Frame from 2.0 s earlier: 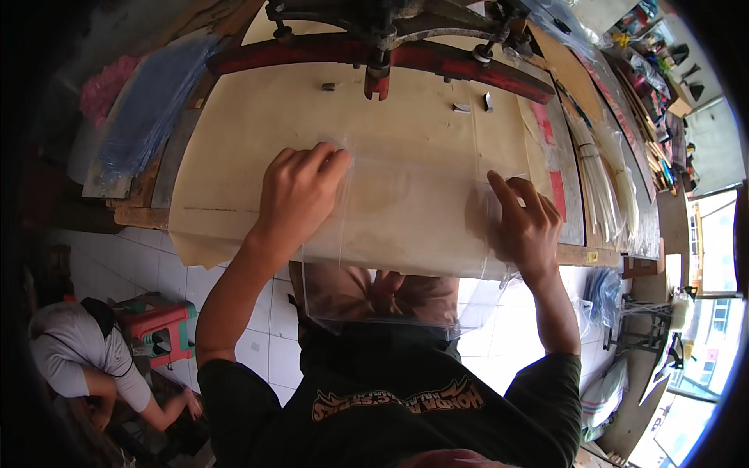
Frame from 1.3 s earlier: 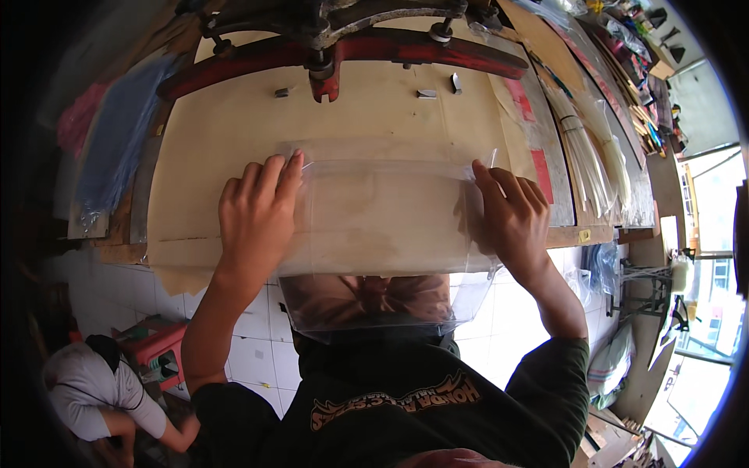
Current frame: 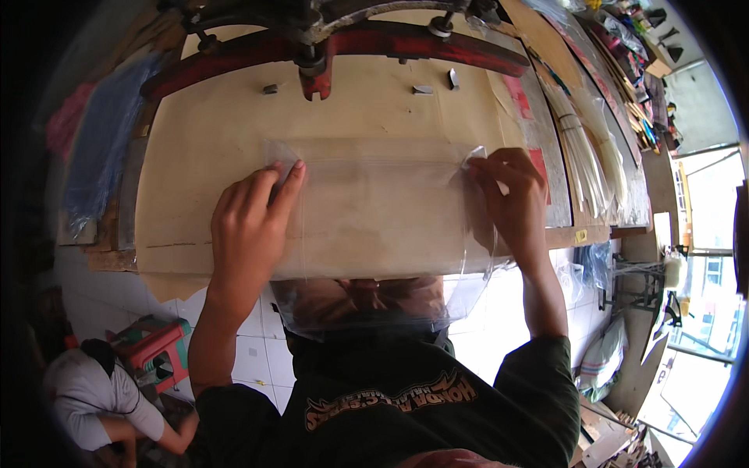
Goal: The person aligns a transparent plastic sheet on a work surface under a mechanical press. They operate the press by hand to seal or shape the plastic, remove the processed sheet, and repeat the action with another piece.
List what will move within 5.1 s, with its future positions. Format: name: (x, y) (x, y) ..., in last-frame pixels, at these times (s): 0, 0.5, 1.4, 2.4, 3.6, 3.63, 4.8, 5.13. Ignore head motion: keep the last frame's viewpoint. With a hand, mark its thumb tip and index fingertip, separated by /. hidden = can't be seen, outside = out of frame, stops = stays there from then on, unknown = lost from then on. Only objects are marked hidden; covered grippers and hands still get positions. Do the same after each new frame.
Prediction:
transparent plastic sheet: (377, 234) (371, 232) (375, 228) (379, 227) (387, 223) (387, 222) (381, 236) (384, 230)
left hand: (276, 196)/(298, 163) (279, 198)/(294, 168) (264, 207)/(293, 172) (347, 245)/(343, 175) (371, 229)/(373, 167) (371, 229)/(373, 168) (291, 172)/(292, 124) (279, 176)/(271, 160)
right hand: (479, 173)/(478, 160) (475, 193)/(470, 166) (474, 230)/(467, 171) (438, 243)/(439, 172) (414, 231)/(415, 166) (415, 233)/(414, 169) (467, 171)/(453, 129) (491, 164)/(499, 149)

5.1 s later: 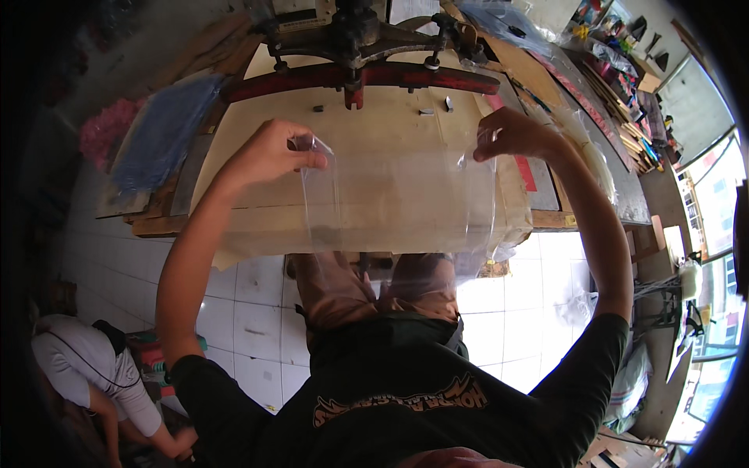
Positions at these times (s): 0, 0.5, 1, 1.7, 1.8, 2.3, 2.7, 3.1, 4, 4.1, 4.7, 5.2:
transparent plastic sheet: (398, 211) (413, 101) (388, 243) (386, 245) (383, 236) (377, 198) (381, 182) (379, 165) (376, 127) (378, 111) (375, 81) (377, 74)
left hand: (323, 162)/(316, 155) (212, 118)/(216, 84) (320, 316)/(303, 293) (316, 305)/(312, 302) (312, 296)/(305, 298) (304, 253)/(298, 255) (308, 222)/(301, 223) (300, 212)/(299, 208) (301, 144)/(304, 143) (309, 121)/(310, 121) (308, 115)/(307, 112) (310, 115)/(313, 111)
right hand: (477, 159)/(484, 151) (630, 114)/(612, 87) (486, 299)/(495, 279) (482, 296)/(481, 287) (484, 287)/(485, 276) (477, 250)/(476, 242) (477, 221)/(472, 220) (472, 207)/(467, 211) (458, 142)/(452, 147) (452, 122)/(448, 126) (448, 119)/(447, 117) (450, 121)/(446, 110)

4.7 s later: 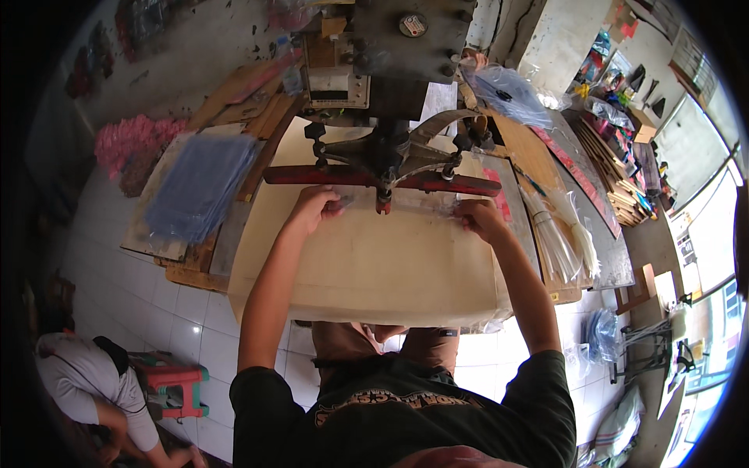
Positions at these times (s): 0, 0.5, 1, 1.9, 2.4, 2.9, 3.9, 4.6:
transparent plastic sheet: (398, 170) (400, 163) (403, 146) (396, 153) (399, 155) (395, 156) stops
left hand: (336, 194)/(336, 190) (339, 196)/(342, 191) (345, 180)/(347, 181) (345, 212)/(342, 192) (346, 213)/(342, 192) (338, 210)/(340, 193) stops
right hand: (457, 208)/(457, 206) (459, 210)/(457, 198) (458, 191)/(460, 180) (465, 203)/(460, 189) (465, 228)/(451, 203) stops

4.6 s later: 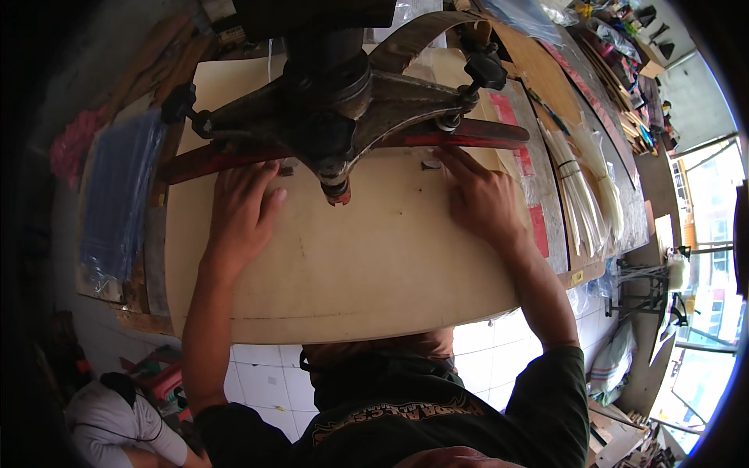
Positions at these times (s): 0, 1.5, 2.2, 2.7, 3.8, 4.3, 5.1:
transparent plastic sheet: (348, 96) (346, 98) (366, 97) (365, 98) (340, 98) (331, 99) (341, 97)
right hand: (463, 190)/(440, 153) (467, 185)/(447, 158) (465, 182)/(452, 155) stops

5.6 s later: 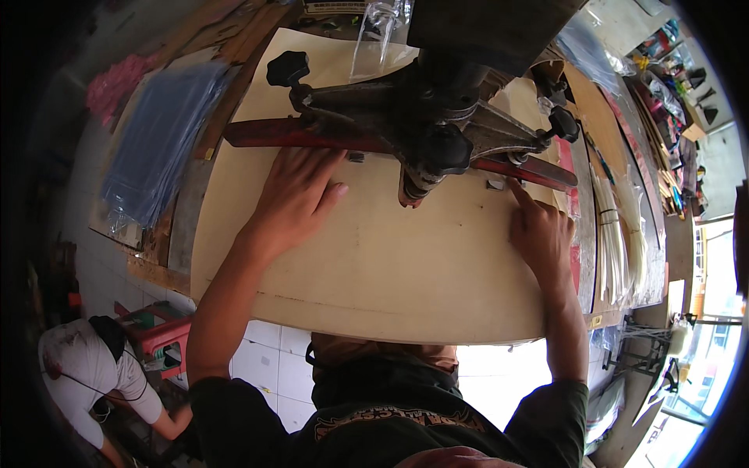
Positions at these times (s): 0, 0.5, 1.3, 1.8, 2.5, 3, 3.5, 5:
narrow clear plastic strip: hidden hidden hidden hidden (636, 210) (647, 204) (685, 176) (430, 220)
left hand: (339, 186)/(338, 148) (343, 185)/(338, 145) (343, 182)/(339, 143) (341, 183)/(340, 143) (330, 199)/(328, 156) (312, 208)/(313, 165) (432, 358)/(461, 324) (376, 182)/(367, 170)
right hand: (524, 212)/(512, 179) (524, 210)/(512, 177) (523, 209)/(511, 175) (521, 211)/(511, 178) (640, 192)/(641, 189) (661, 165)/(662, 166) (721, 158)/(718, 156) (483, 193)/(480, 185)

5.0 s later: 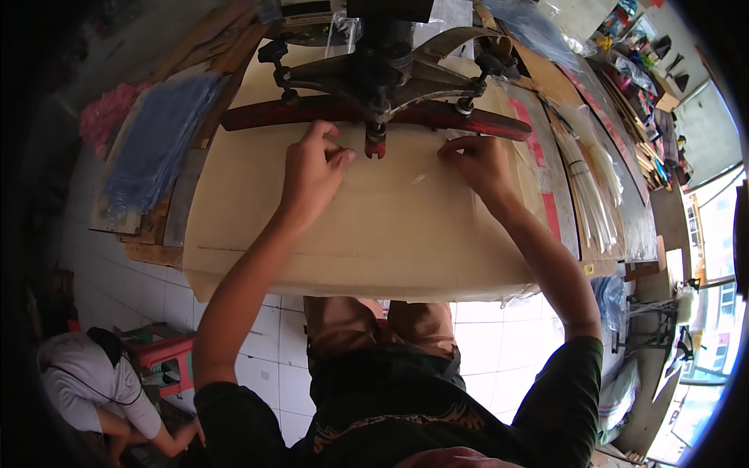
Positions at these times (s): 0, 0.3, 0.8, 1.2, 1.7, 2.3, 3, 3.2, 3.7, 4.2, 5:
left hand: (348, 152)/(339, 143) (354, 150)/(350, 140) (359, 164)/(354, 160) (356, 171)/(355, 159) (355, 176)/(355, 159) (358, 178)/(356, 160) (358, 181)/(356, 153) (361, 182)/(356, 152) (360, 181)/(356, 145) (353, 180)/(356, 152) (348, 180)/(354, 149)
right hand: (446, 155)/(443, 150) (440, 149)/(440, 146) (430, 155)/(433, 150) (431, 156)/(437, 147) (426, 164)/(436, 145) (436, 165)/(437, 145) (437, 165)/(437, 146) (439, 164)/(435, 145) (437, 166)/(436, 146) (430, 162)/(437, 146) (430, 164)/(437, 146)

